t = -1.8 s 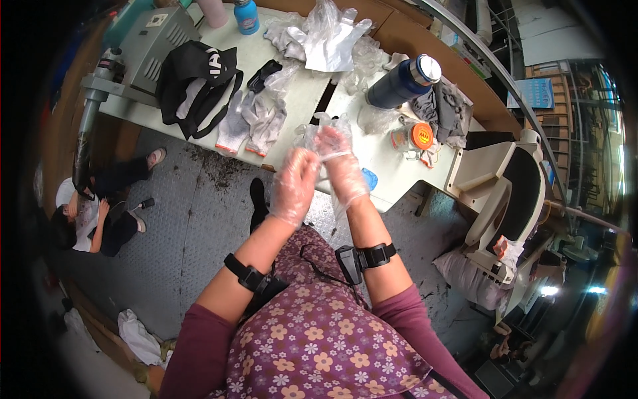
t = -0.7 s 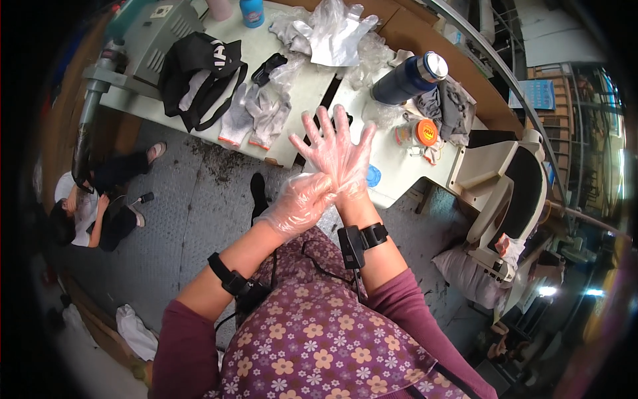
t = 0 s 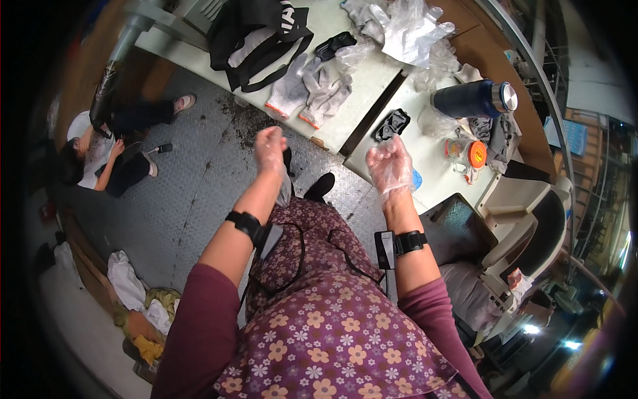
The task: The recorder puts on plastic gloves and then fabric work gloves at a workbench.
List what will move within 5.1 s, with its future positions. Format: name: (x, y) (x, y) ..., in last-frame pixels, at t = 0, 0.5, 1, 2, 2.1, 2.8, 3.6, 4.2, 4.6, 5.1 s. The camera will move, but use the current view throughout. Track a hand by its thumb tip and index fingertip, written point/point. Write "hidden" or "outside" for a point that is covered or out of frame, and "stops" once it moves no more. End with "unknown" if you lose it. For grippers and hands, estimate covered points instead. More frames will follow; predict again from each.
off-white work glove with orange cuff: (325, 95) (325, 95) (325, 95) (325, 95) (325, 95) (325, 95) (325, 95) (325, 95) (327, 93) (333, 123)
clear plastic glove: hidden hidden (275, 123) (282, 99) (283, 95) (312, 82) hidden hidden hidden hidden
left hand: (280, 123)/(278, 126) (274, 117)/(272, 117) (275, 121)/(274, 119) (273, 122)/(277, 120) (280, 120)/(281, 117) (299, 122)/(305, 114) (249, 103)/(283, 101) (294, 113)/(301, 111) (316, 122)/(322, 113) (330, 112)/(332, 109)
right hand: (395, 134)/(393, 151) (307, 107)/(293, 88) (308, 106)/(303, 86) (283, 129)/(290, 112) (283, 136)/(289, 120) (309, 125)/(319, 127) (265, 168)/(270, 164) (291, 199)/(299, 200) (344, 175)/(338, 198) (344, 127)/(342, 129)

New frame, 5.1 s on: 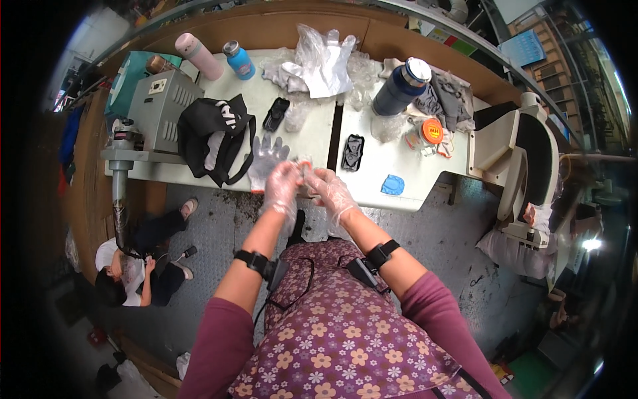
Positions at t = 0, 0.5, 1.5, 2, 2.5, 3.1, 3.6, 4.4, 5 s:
grey-palmed work glove with orange cuff: (265, 163) (267, 163) (282, 168) stops
off-white work glove with orange cuff: (304, 177) (319, 177) (315, 155) stops
stack of clear plastic gloves: (326, 64) (326, 64) (326, 64) (326, 64) (318, 62) (329, 58) (322, 40) (316, 76) (316, 76)
left hand: (298, 170)/(298, 166) (265, 182)/(256, 180) (278, 185)/(276, 176) (289, 111)/(291, 103) (309, 75)/(315, 69) (316, 93)/(331, 76) (307, 37)/(303, 35) (287, 99)/(305, 77) (226, 129)/(225, 120)
right hand: (310, 177)/(313, 178) (318, 177)/(319, 180) (344, 215)/(342, 217) (347, 209)/(343, 212) (336, 211)/(331, 213) (331, 203)/(325, 204) (345, 211)/(340, 212) (358, 230)/(355, 233) (356, 221)/(357, 224)

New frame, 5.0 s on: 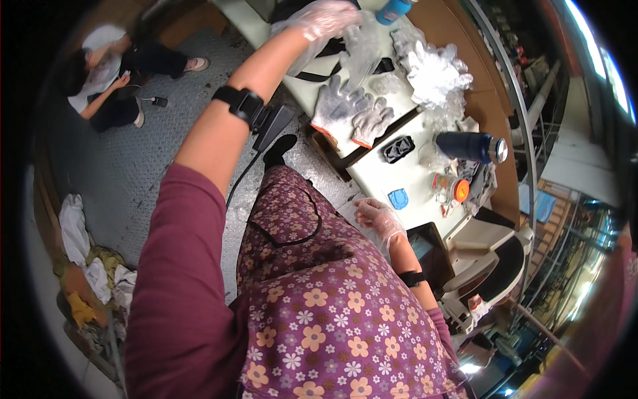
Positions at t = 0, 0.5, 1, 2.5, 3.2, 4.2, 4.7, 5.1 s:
stack of clear plastic gloves: (438, 74) (438, 74) (438, 74) (447, 72) (453, 82) (441, 79) stops
crumpled clear plastic glove: (361, 50) (340, 140) (446, 115) hidden hidden hidden hidden hidden
left hand: (357, 32)/(358, 26) (347, 114)/(352, 111) (338, 140)/(342, 134) (346, 101)/(358, 84) (407, 78)/(412, 73) (391, 49)/(397, 45) (384, 121)/(386, 125) (368, 219)/(369, 229)
right hand: (361, 203)/(355, 205) (371, 136)/(356, 139) (448, 92)/(448, 89) (414, 78)/(432, 65) (438, 88)/(445, 90) (364, 163)/(362, 156) (382, 209)/(374, 199) (359, 215)/(327, 202)

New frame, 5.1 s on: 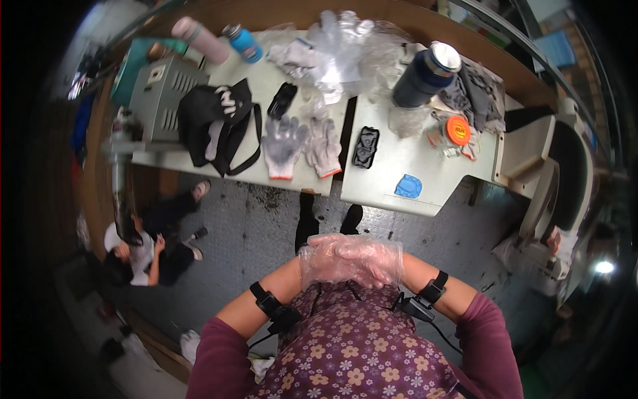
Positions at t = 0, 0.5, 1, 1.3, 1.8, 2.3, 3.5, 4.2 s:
left hand: (354, 249)/(363, 255) (276, 307)/(278, 304) (256, 334)/(253, 339) (252, 333)/(256, 341) (255, 312)/(265, 315) (275, 252)/(288, 255) (184, 110)/(183, 103) (204, 95)/(192, 87)
right hand: (336, 256)/(321, 251) (269, 285)/(267, 289) (294, 304)/(295, 300) (275, 313)/(278, 310) (262, 295)/(262, 287) (257, 189)/(246, 178) (337, 182)/(331, 186) (319, 186)/(316, 190)

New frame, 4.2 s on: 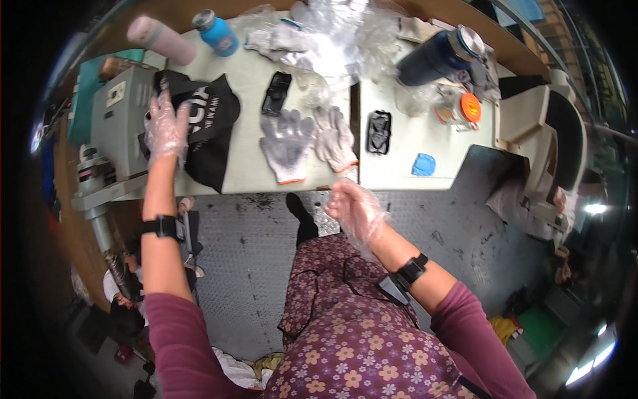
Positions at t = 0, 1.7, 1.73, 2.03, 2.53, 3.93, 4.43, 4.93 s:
stack of clear plastic gloves: (339, 35) (336, 26) (335, 26) (345, 16) outside (339, 24) (348, 27) (348, 27)
white fabric gloves with blue cuffs: (279, 40) (279, 40) (279, 40) (279, 40) (279, 40) (279, 40) (280, 27) (266, 42)
left hand: (177, 104)/(160, 98) (291, 166)/(280, 140) (292, 167)/(280, 140) (294, 168)/(281, 141) (295, 168)/(283, 140) (294, 169)/(282, 142) (295, 169)/(283, 142) (302, 163)/(290, 138)
right hand: (342, 183)/(340, 188) (323, 92)/(305, 65) (323, 90)/(304, 62) (326, 47)/(321, 48) (343, 18)/(343, 12) (295, 52)/(294, 41) (282, 38)/(282, 37) (292, 36)/(292, 21)

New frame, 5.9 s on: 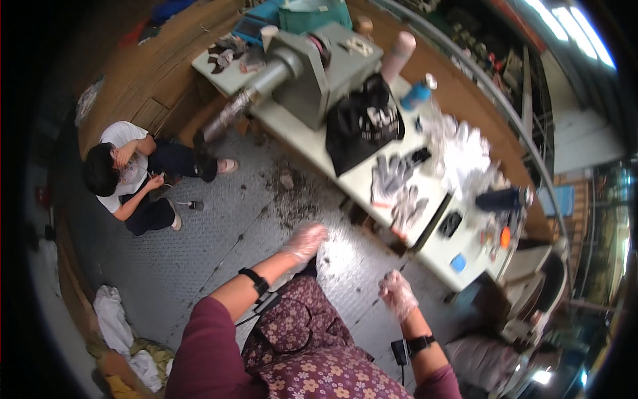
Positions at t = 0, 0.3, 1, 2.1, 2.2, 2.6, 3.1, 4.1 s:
left hand: (325, 237)/(322, 235) (264, 298)/(258, 302) (312, 359)/(310, 362) (335, 353)/(332, 355) (335, 353)/(333, 356) (311, 309)/(301, 319) (267, 196)/(265, 190) (283, 190)/(280, 190)
right hand: (383, 284)/(393, 282) (344, 323)/(352, 328) (333, 345)/(333, 332) (338, 329)/(337, 330) (334, 329)/(331, 330) (335, 334)/(324, 337) (282, 382)/(275, 385) (251, 380)/(248, 382)

